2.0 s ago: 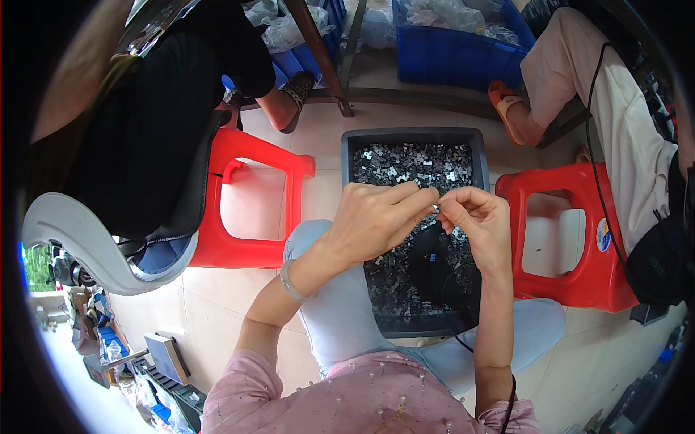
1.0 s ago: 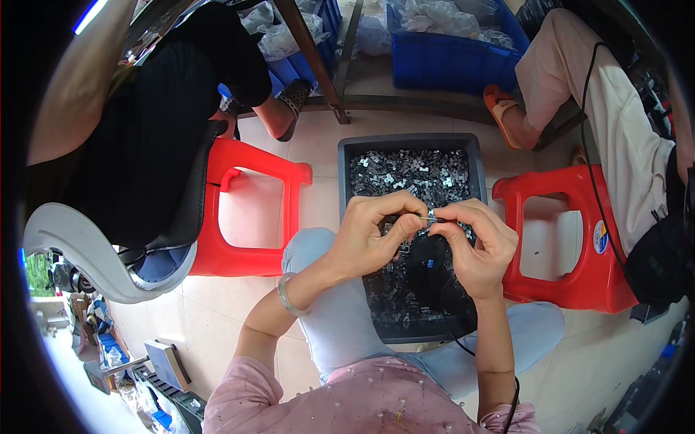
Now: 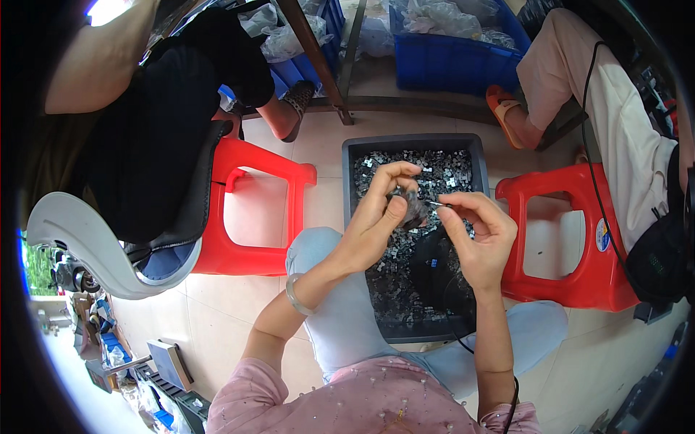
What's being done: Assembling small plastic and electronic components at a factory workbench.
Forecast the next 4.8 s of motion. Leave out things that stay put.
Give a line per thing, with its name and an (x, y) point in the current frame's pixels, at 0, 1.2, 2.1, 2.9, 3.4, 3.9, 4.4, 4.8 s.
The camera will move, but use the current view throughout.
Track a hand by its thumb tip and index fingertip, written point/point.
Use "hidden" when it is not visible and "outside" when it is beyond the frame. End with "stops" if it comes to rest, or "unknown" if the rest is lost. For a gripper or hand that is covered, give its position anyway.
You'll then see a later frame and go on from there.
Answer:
small black and silver toy car chassis: (412, 208) (423, 205) (426, 204) (433, 202) (436, 200) (416, 194) (420, 201) (425, 199)
left hand: (417, 207)/(421, 188) (422, 203)/(428, 194) (425, 208)/(430, 194) (421, 202)/(422, 194) (427, 203)/(432, 195) (427, 202)/(418, 174) (424, 207)/(420, 187) (427, 207)/(424, 186)
right hand: (444, 213)/(445, 199) (444, 212)/(448, 197) (439, 212)/(445, 195) (436, 209)/(437, 196) (441, 209)/(442, 197) (435, 201)/(438, 186) (442, 203)/(438, 191) (448, 200)/(442, 190)

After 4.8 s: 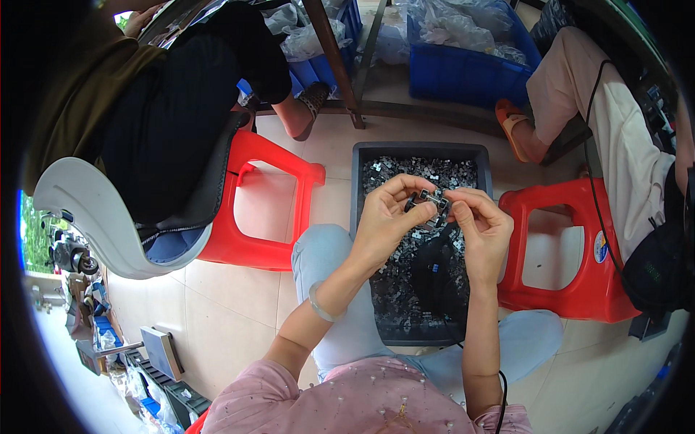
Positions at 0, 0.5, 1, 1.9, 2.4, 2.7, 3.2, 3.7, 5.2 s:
small black and silver toy car chassis: (432, 201) (425, 209) (430, 224) (432, 207) (422, 208) (424, 212) (416, 208) (409, 211) hidden
thin metal axle with black wheel: hidden hidden hidden hidden hidden hidden (436, 207) (435, 214) (429, 247)
left hand: (434, 208)/(433, 188) (434, 217)/(438, 195) (435, 228)/(438, 201) (433, 218)/(438, 192) (426, 216)/(430, 188) (426, 218)/(429, 196) (415, 213)/(424, 203) (430, 208)/(427, 207) (425, 243)/(419, 237)
right hand: (454, 202)/(449, 193) (440, 236)/(437, 200) (435, 240)/(438, 214) (446, 221)/(454, 205) (442, 215)/(446, 205) (441, 217)/(444, 209) (442, 214)/(443, 208) (443, 219)/(444, 212) (439, 249)/(442, 247)

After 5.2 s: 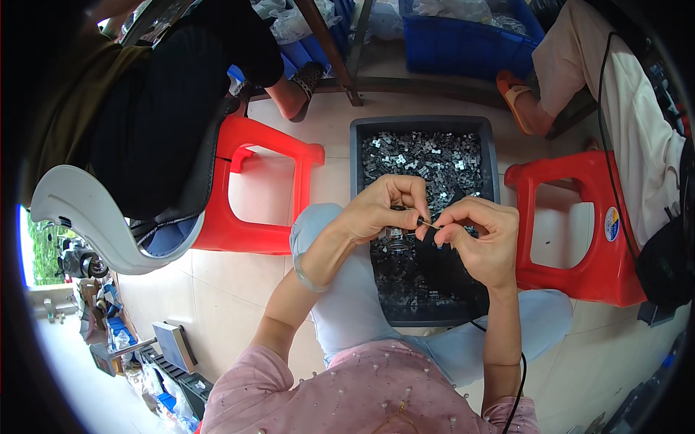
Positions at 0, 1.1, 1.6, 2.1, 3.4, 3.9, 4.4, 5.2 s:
small black and silver toy car chassis: hidden hidden hidden hidden (417, 193) (430, 196) (435, 195) (436, 193)
thin metal axle with black wheel: (428, 225) (434, 232) (440, 211) (443, 218) hidden hidden hidden hidden
left hand: (422, 220)/(417, 214) (422, 226)/(419, 225) (425, 203)/(429, 196) (427, 209)/(441, 200) (440, 207)/(422, 184) (436, 205)/(428, 188) (442, 208)/(436, 185) (441, 200)/(435, 181)
right hand: (440, 226)/(443, 224) (436, 228)/(438, 230) (449, 216)/(455, 214) (448, 219)/(456, 218) (443, 197)/(447, 181) (443, 205)/(450, 187) (453, 200)/(458, 190) (443, 203)/(451, 182)

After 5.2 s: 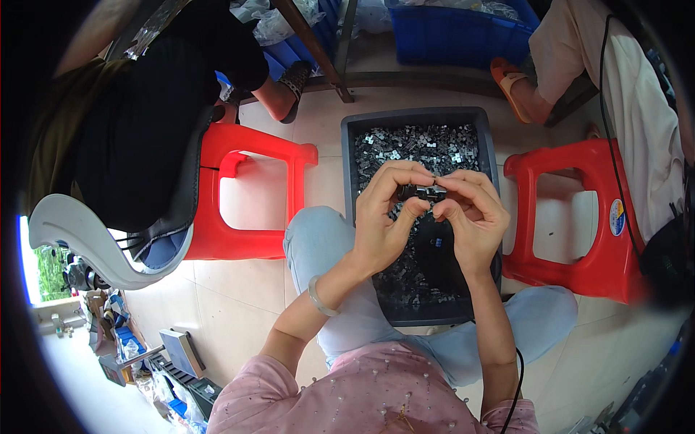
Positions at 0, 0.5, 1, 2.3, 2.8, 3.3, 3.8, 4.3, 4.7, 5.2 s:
small black and silver toy car chassis: (426, 193) (428, 185) (425, 190) (438, 191) (440, 191) (434, 192) (425, 198) (423, 212) (423, 224) (422, 227)
left hand: (431, 200)/(423, 180) (429, 193)/(435, 172) (430, 193)/(435, 176) (441, 205)/(435, 183) (440, 203)/(436, 184) (435, 196)/(438, 181) (425, 192)/(427, 182) (423, 203)/(428, 190) stops
right hand: (434, 203)/(441, 180) (448, 194)/(456, 178) (447, 197)/(453, 183) (449, 194)/(456, 170) (454, 193)/(461, 172) (450, 196)/(461, 185) (439, 201)/(447, 192) (444, 209)/(448, 197) (442, 218)/(447, 202) (441, 222)/(447, 202)

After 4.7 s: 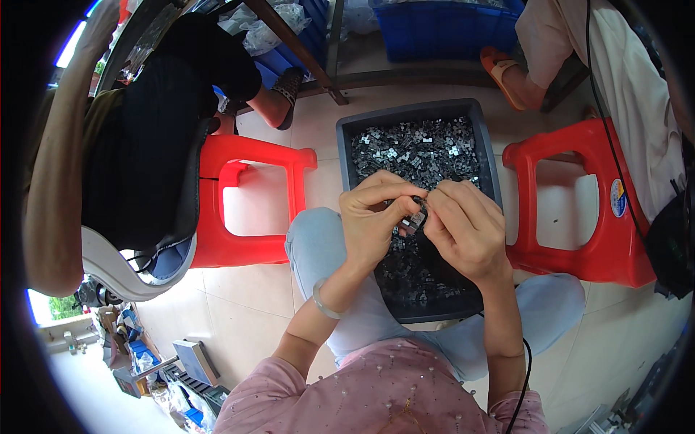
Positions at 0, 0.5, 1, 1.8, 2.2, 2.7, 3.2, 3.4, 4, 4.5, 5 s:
small black and silver toy car chassis: (414, 219) (413, 222) (413, 223) (412, 192) (416, 190) (427, 189) (433, 190) (435, 191) (432, 192) (424, 173) (412, 158)
left hand: (420, 198)/(420, 186) (420, 201)/(419, 189) (419, 203)/(418, 191) (430, 202)/(415, 157) (427, 199)/(420, 171) (423, 202)/(418, 183) (431, 206)/(425, 185) (434, 208)/(427, 186) (429, 201)/(424, 176) (418, 179)/(417, 158) (411, 185)/(405, 136)
right hand: (432, 212)/(434, 195) (431, 216)/(434, 195) (431, 216)/(435, 197) (444, 192)/(444, 182) (440, 194)/(443, 180) (435, 196)/(440, 170) (447, 189)/(443, 167) (452, 188)/(446, 168) (444, 193)/(447, 176) (439, 175)/(438, 163) (434, 145)/(421, 139)

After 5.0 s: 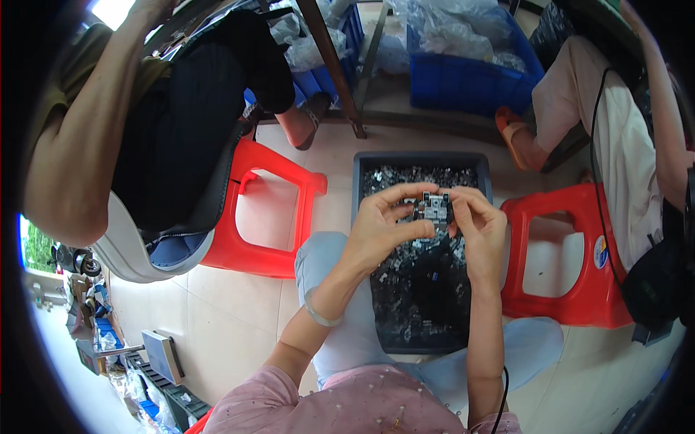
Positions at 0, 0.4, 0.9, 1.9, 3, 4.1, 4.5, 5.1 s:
small black and silver toy car chassis: (435, 208) (415, 169) outside hidden hidden hidden hidden hidden
thin metal axle with black wheel: hidden hidden hidden hidden (427, 96) (486, 234) (490, 234) (471, 238)
small gray and silver toy car chassis: hidden hidden hidden hidden hidden hidden (451, 201) (458, 243)
left hand: (432, 230)/(433, 188) (417, 197)/(410, 146) outside outside (352, 140)/(381, 133) (416, 214)/(418, 205) (451, 212)/(445, 198) (459, 257)/(450, 231)
right hand: (455, 200)/(445, 193) (465, 204)/(454, 197) (454, 236)/(448, 229) (456, 265)/(457, 265) (463, 103)/(455, 77) (492, 241)/(488, 231) (494, 242)/(488, 233) (483, 247)/(476, 235)

